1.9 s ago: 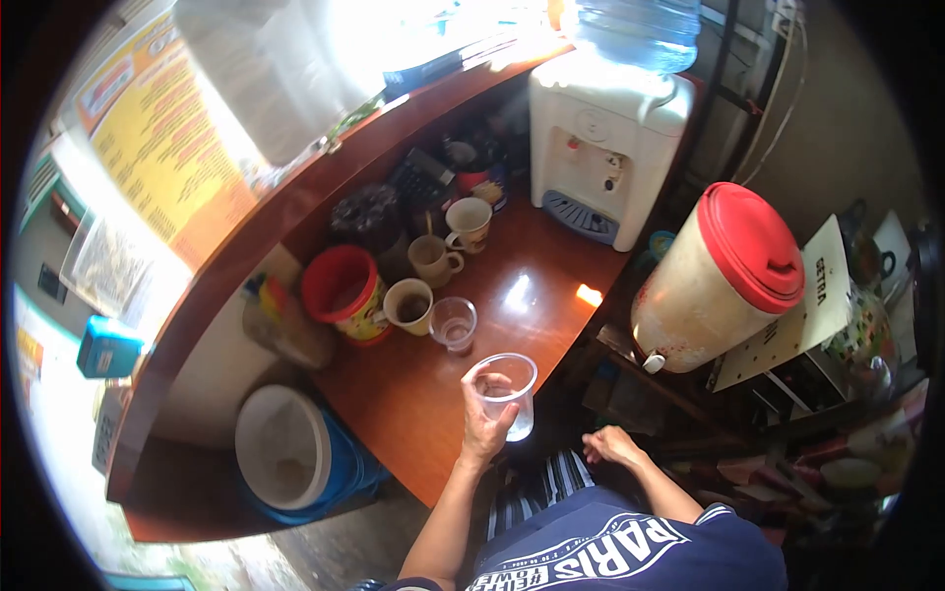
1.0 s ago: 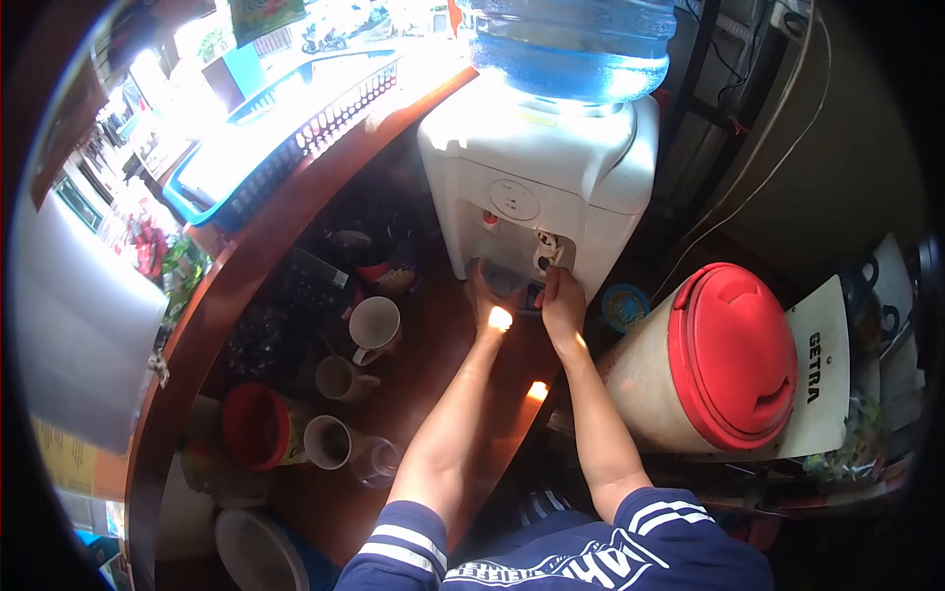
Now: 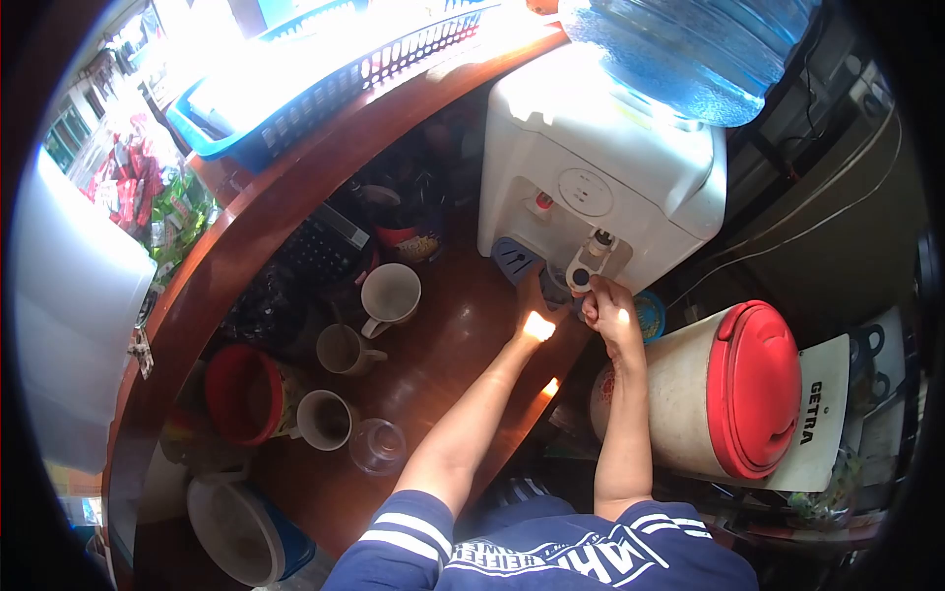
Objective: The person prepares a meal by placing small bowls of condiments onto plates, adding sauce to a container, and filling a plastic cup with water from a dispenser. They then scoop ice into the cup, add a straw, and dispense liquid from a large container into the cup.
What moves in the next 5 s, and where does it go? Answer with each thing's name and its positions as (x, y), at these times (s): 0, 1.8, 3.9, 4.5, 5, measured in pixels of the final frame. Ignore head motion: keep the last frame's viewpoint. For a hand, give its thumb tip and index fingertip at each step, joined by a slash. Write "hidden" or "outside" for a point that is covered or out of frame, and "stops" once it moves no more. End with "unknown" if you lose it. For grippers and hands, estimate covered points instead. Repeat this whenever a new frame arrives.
clear plastic cup: (557, 285) (561, 282) (553, 281) (515, 370) (424, 490)
left hand: (567, 305)/(540, 261) (569, 304)/(542, 262) (565, 290)/(559, 274) (543, 385)/(497, 354) unknown
right hand: (593, 275)/(579, 294) (594, 273)/(581, 295) (598, 284)/(606, 283) (547, 365)/(553, 381) unknown

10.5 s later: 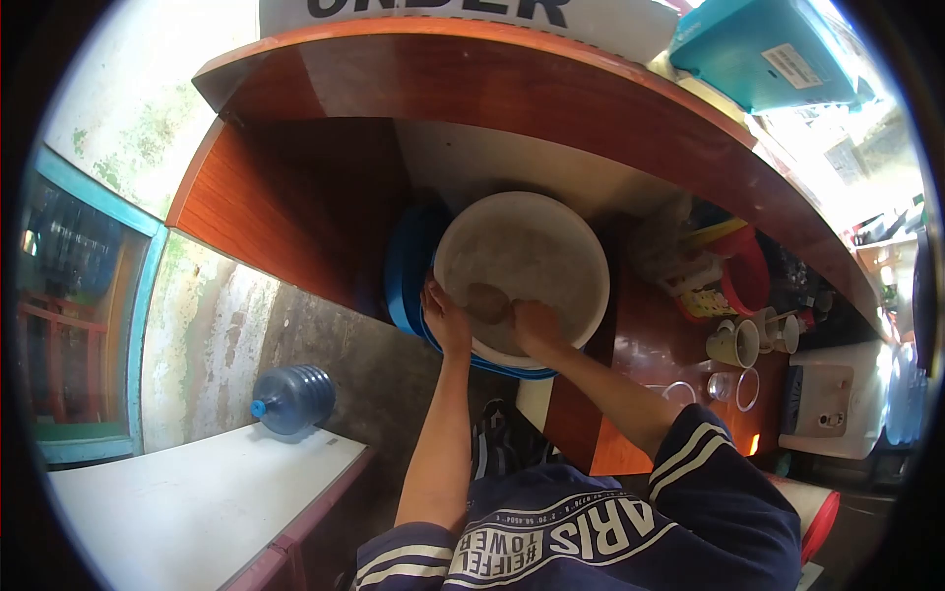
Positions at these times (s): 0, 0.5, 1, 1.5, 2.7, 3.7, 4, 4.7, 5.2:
ice scoop: (489, 303) (475, 269) (520, 286) (684, 422) (568, 254) (527, 238) (510, 238) (684, 418) (559, 287)
right hand: (508, 311)/(515, 319) (496, 288)/(497, 297) (567, 318)/(566, 335) (717, 447)/(714, 453) (574, 261)/(577, 264) (536, 245)/(538, 252) (530, 251)/(524, 262) (719, 449)/(721, 452) (638, 344)/(636, 341)

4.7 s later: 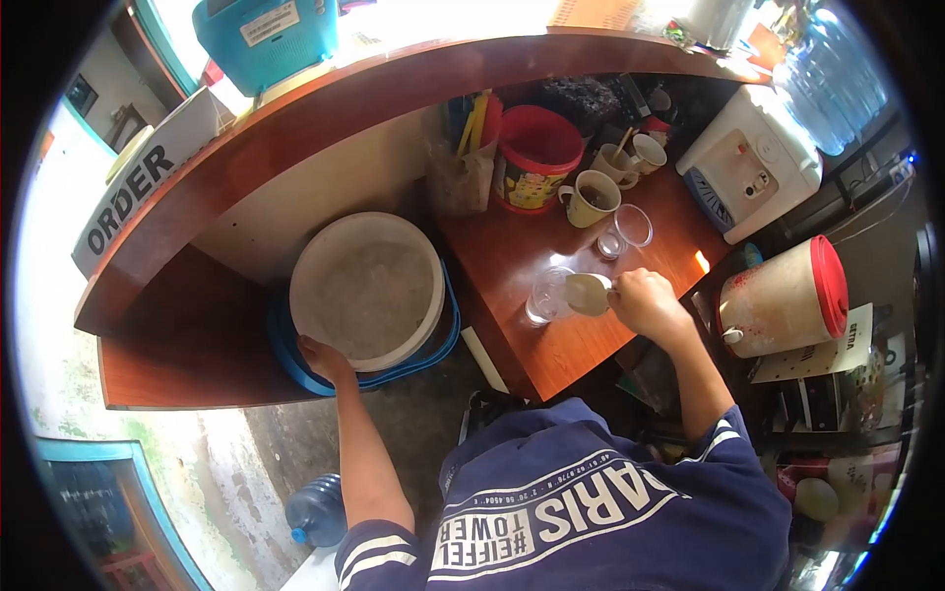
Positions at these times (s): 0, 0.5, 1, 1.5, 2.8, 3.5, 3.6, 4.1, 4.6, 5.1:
clear plastic cup: (549, 295) (549, 295) (549, 295) (551, 299) (657, 310) (808, 314) (813, 314) (818, 307) stops
ice scoop: (588, 294) (398, 276) (360, 267) (360, 267) (360, 267) (360, 267) (360, 267) (360, 267) (360, 267) hidden
red drinking straw: hidden hidden hidden (505, 127) (745, 306) (852, 318) (853, 316) (855, 305) (857, 308) (863, 313)
left hand: (301, 338)/(301, 334) (299, 341)/(300, 337) (409, 392)/(399, 381) (550, 334)/(519, 299) (672, 346)/(646, 290) (801, 348)/(809, 284) (807, 346)/(813, 283) (813, 337)/(814, 277) (812, 325)/(819, 272) (812, 327)/(822, 275)
right hand: (616, 296)/(624, 297) (434, 274)/(442, 272) (503, 133)/(514, 126) (495, 124)/(504, 118) (740, 324)/(741, 306) (876, 390)/(867, 356) (878, 384)/(868, 351) (882, 369)/(869, 342) (877, 371)/(871, 346) (881, 372)/(875, 351)

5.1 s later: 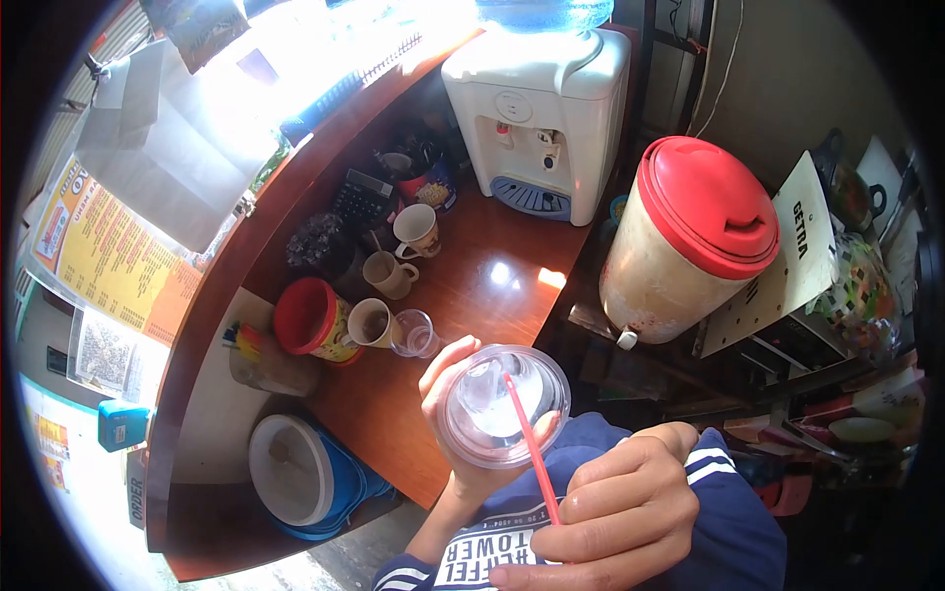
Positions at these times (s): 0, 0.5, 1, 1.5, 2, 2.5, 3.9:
clear plastic cup: (501, 405) (520, 396) (559, 368) (587, 333) (595, 294) (595, 276) (573, 285)
red drinking straw: (533, 448) (564, 441) (604, 396) (630, 334) (634, 283) (573, 293) hidden
left hand: (563, 410)/(471, 366) (580, 407)/(492, 354) (610, 388)/(538, 322) (628, 361)/(573, 288) (631, 322)/(585, 257) (617, 292)/(601, 266) (577, 311)/(562, 274)
right hand: outside/(521, 571) (551, 551)/(541, 551) (578, 553)/(586, 500) (616, 463)/(619, 409) (626, 351)/(624, 311) (635, 331)/(651, 292) (661, 415)/(673, 389)

